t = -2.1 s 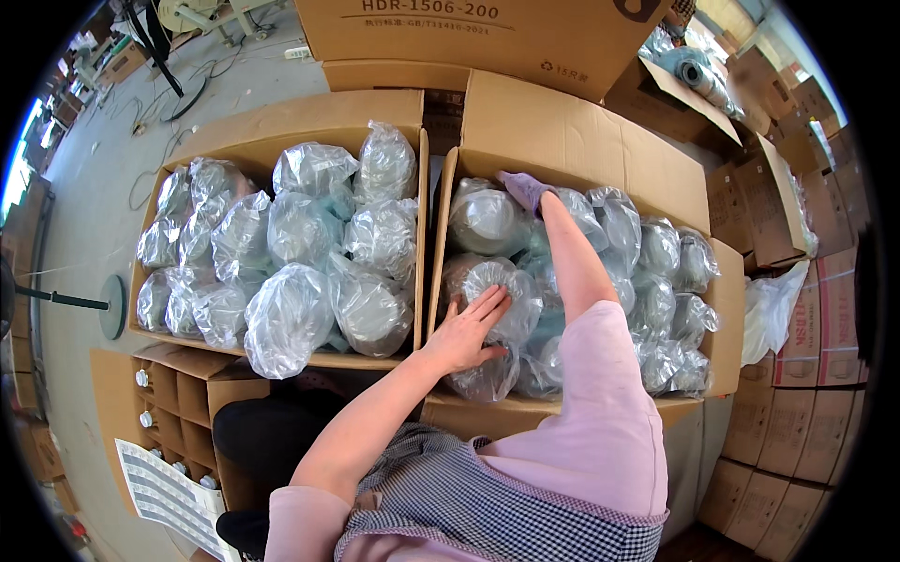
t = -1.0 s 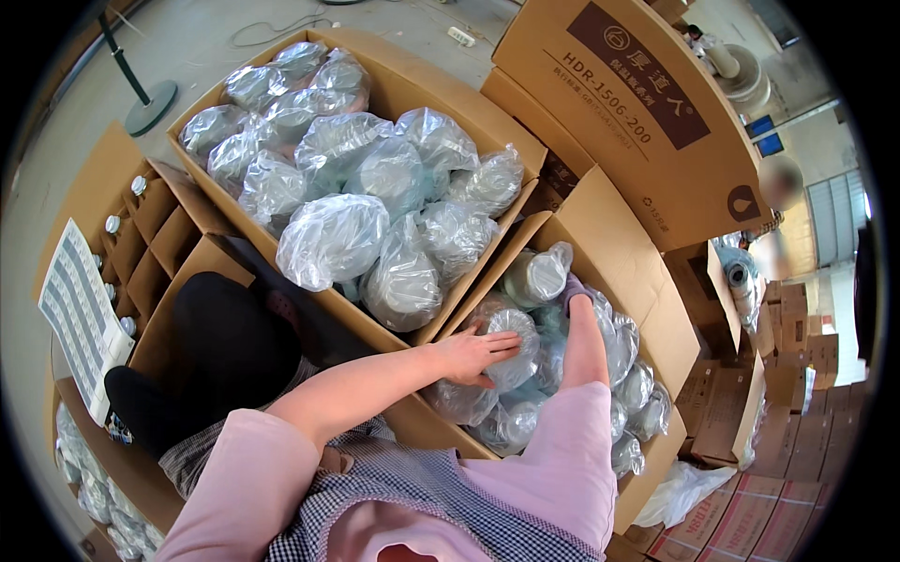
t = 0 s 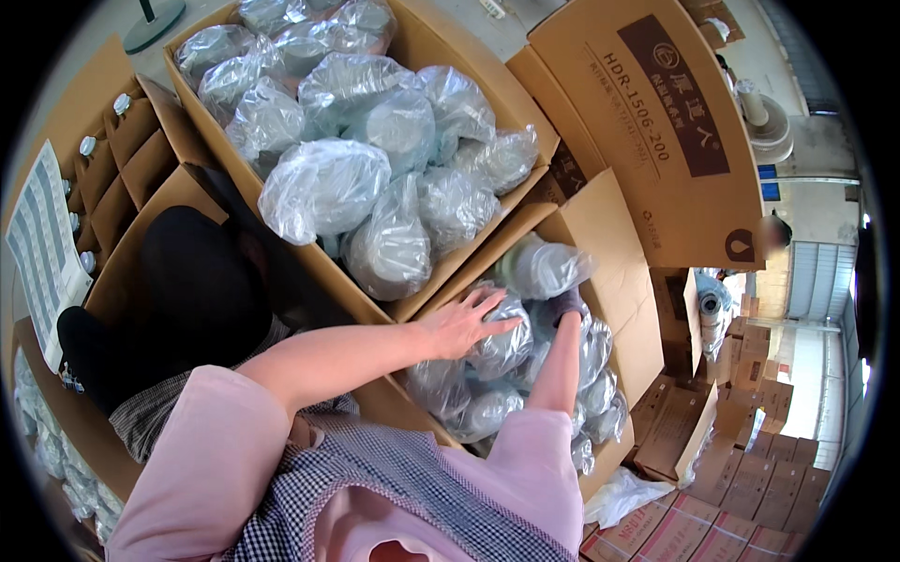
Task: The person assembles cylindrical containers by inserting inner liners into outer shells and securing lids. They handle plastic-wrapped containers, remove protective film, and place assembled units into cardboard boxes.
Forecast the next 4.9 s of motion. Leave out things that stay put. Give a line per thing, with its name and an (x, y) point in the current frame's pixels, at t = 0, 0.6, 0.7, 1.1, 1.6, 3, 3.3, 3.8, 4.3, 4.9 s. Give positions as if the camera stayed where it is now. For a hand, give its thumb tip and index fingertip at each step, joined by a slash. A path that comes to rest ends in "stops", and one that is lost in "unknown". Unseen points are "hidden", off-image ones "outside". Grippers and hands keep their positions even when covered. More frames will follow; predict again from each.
mint green thermos shell: (537, 268) (542, 277) (530, 260) (536, 278) (535, 284) (681, 259) (168, 201) (79, 339) (52, 368) (48, 396)
clear plastic bag: (547, 267) (550, 277) (538, 260) (546, 279) (546, 287) (679, 262) (165, 203) (101, 371) (78, 383) (91, 463)
black oval brand sticker: hidden hidden hidden hidden hidden hidden hidden hidden (33, 337) (32, 368)
left hand: (470, 347)/(519, 325) (495, 353)/(528, 320) (499, 354)/(529, 317) (503, 366)/(539, 328) (498, 381)/(539, 334) (502, 219)/(509, 233) (105, 148)/(162, 88) (56, 348)/(53, 327) (109, 420)/(101, 427) (38, 376)/(29, 371)
right hand: (544, 289)/(546, 272) (539, 277)/(542, 264) (542, 280)/(545, 268) (548, 282)/(559, 269) (557, 294)/(567, 280) (648, 335)/(679, 314) (237, 326)/(207, 295) (14, 262)/(28, 236) unknown

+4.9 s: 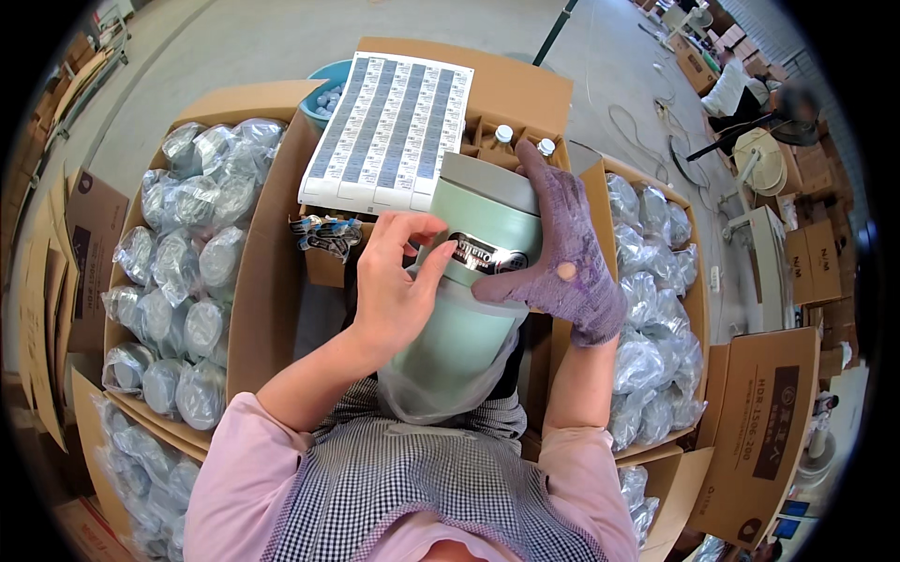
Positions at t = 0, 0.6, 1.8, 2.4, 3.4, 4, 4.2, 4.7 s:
mint green thermos shell: (464, 288) (472, 275) (470, 285) (478, 269) (477, 281) (482, 280) (479, 281) (475, 275)
clear plastic bag: (443, 379) (447, 369) (435, 358) (435, 336) (445, 361) (451, 365) (451, 369) (451, 375)
grey screw-on base cap: (492, 183) (502, 184) (523, 190) (511, 183) stops
black oval brand sticker: (487, 256) (498, 255) (519, 265) (508, 258) (509, 255) (519, 261) (521, 265) (503, 272)
small yellow-handled knife: hidden hidden hidden hidden (449, 237) (478, 268) (480, 285) (482, 303)
left hand: (440, 248)/(436, 230) (456, 255)/(461, 233) (387, 210)/(386, 201) (337, 213)/(334, 212) (448, 231)/(441, 230) (470, 265)/(445, 259) (467, 272)/(443, 273) (479, 286)/(453, 288)
right hand: (488, 280)/(526, 146) (499, 281)/(543, 153) (511, 299)/(574, 165) (495, 299)/(560, 159) (506, 281)/(548, 159) (506, 282)/(555, 156) (507, 282)/(537, 161) (514, 275)/(512, 208)

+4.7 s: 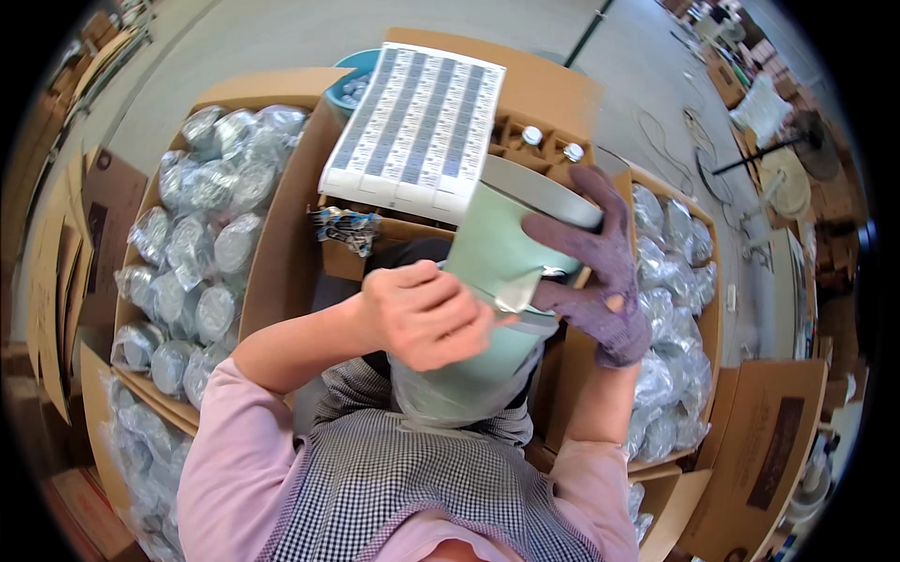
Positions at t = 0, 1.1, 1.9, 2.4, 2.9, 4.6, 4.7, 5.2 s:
mint green thermos shell: (495, 288) (505, 285) (529, 308) (523, 307) (495, 298) (503, 295) (497, 304) (505, 301)
clear plastic bag: (461, 386) (428, 311) (452, 370) (464, 412) (451, 378) (449, 390) (439, 375) (448, 375)
grey screw-on base cap: (541, 191) (545, 188) (600, 217) (593, 223) (544, 190) (543, 193) (545, 190) (556, 196)
black oval brand sticker: (523, 288) (539, 363) hidden hidden hidden hidden hidden hidden
blue and white barcode sticker: hidden hidden hidden (540, 272) (550, 258) (544, 362) (423, 197) (338, 216)
small yellow-handled knife: (499, 318) hidden (350, 249) (454, 378) (513, 269) (534, 369) (389, 237) hidden
left hand: (498, 300)/(471, 301) (459, 345)/(477, 347) (389, 245)/(374, 221) (489, 366)/(488, 314) (499, 251)/(489, 245) (513, 307)/(484, 315) (416, 214)/(396, 220) (359, 223)/(344, 230)
right hand: (534, 290)/(539, 223) (553, 308)/(581, 175) (686, 225)/(641, 244) (681, 200)/(634, 178) (597, 191)/(572, 192) (577, 206)/(567, 185) (590, 207)/(580, 191) (594, 206)/(586, 201)

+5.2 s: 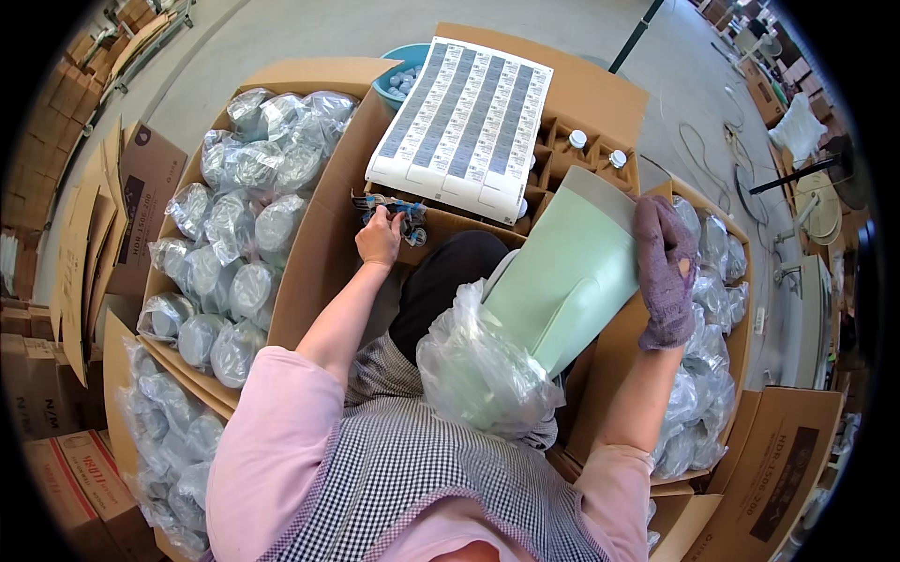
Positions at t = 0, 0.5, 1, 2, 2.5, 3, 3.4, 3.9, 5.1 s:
mint green thermos shell: (546, 298) (541, 297) (543, 299) (543, 308) (544, 297) (553, 284) (555, 260) stops
grey screw-on base cap: (602, 197) (590, 189) (593, 187) (603, 194) (603, 196) (605, 193) (609, 172) stops
left hand: (403, 212)/(387, 218) (395, 214)/(387, 218) (397, 215)/(397, 214) (305, 192)/(284, 195) (300, 187)/(283, 181) (501, 175)/(501, 157) (461, 186)/(459, 153) (461, 186)/(455, 148) (416, 149)/(415, 142)
right hand: (639, 209)/(632, 203) (622, 202)/(622, 201) (630, 209)/(633, 205) (633, 210)/(631, 206) (627, 210)/(627, 204) (652, 199)/(626, 193) (639, 164)/(624, 150) (478, 201)/(488, 154) (545, 158)/(548, 148)

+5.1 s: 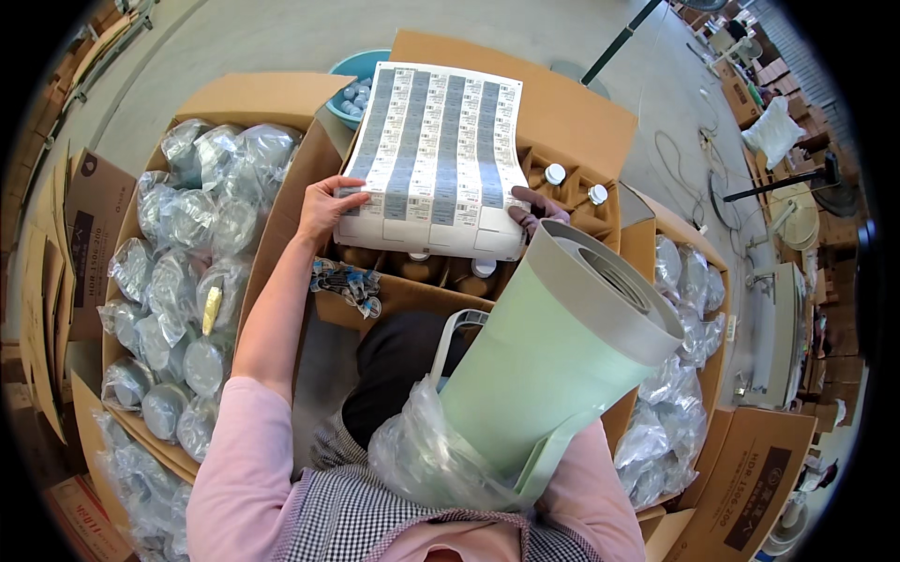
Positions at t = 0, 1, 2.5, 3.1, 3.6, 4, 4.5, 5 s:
mint green thermos shell: (527, 372) (527, 372) (527, 372) (527, 372) (505, 396) stops
grey screw-on base cap: (607, 285) (607, 285) (607, 285) (607, 285) (575, 286) (581, 299) stops
sheet of printed labels: (436, 157) (440, 153) (440, 155) (451, 133) stops
grey and white barcode label: hidden hidden (452, 213) (399, 227) (569, 358) (563, 358) (557, 358) (550, 347)
left hand: (366, 195)/(365, 184) (435, 215)/(445, 206) (429, 216)/(435, 205) (356, 216)/(350, 207) (551, 335)/(542, 328) (543, 338)/(536, 334) (545, 343)/(533, 335) (509, 328)/(490, 264)
right hand: (517, 206)/(520, 186) (454, 216)/(457, 208) (453, 221)/(451, 204) (658, 201)/(608, 189) (601, 300)/(599, 256) (600, 328)/(596, 278) (582, 368)/(586, 280) (581, 387)/(581, 277)

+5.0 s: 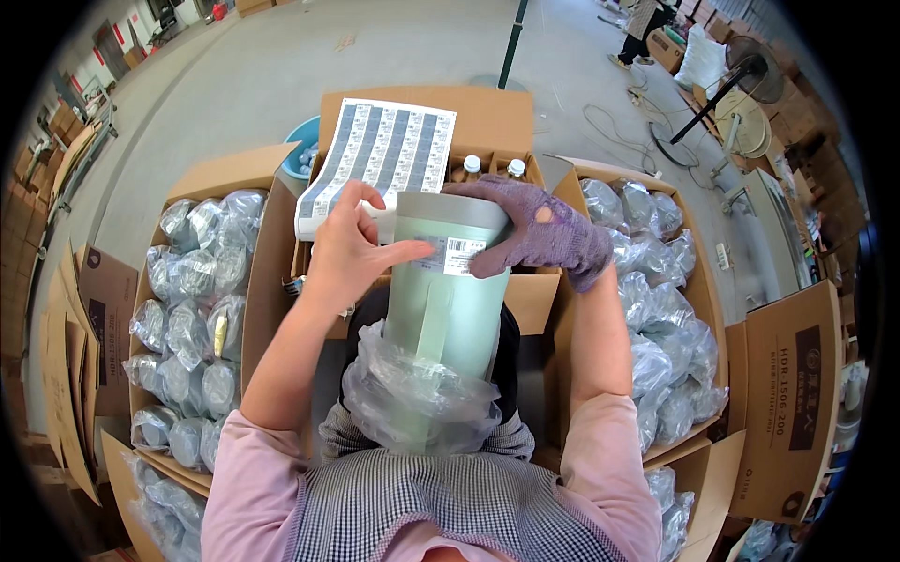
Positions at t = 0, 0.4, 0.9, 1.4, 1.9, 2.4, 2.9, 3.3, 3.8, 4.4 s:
mint green thermos shell: (440, 316) (439, 321) (455, 322) (456, 344) (426, 351) (455, 290) (463, 275) (471, 259) (441, 284) (439, 301)
clear plastic bag: (419, 396) (422, 398) (428, 399) (413, 418) (407, 431) (437, 371) (454, 352) (467, 322) (434, 367) (427, 390)
grey screw-on base cap: (450, 209) (447, 215) (482, 203) (492, 244) (419, 268) (464, 210) (476, 191) (475, 182) (455, 177) (425, 127)
left hand: (416, 254)/(387, 213) (402, 225)/(377, 185) (465, 230)/(441, 171) (393, 306)/(400, 304) (418, 241)/(443, 248) (385, 197)/(439, 191) (397, 181)/(448, 193) (404, 227)/(419, 139) (428, 191)/(433, 163) (417, 160)/(416, 137)
right hand: (477, 271)/(452, 198) (476, 273)/(448, 195) (473, 283)/(449, 195) (469, 243)/(464, 223) (450, 250)/(433, 245) (553, 169)/(502, 163) (520, 131)/(500, 177) (532, 168)/(513, 134) (510, 163)/(489, 129) (479, 112)/(489, 93)

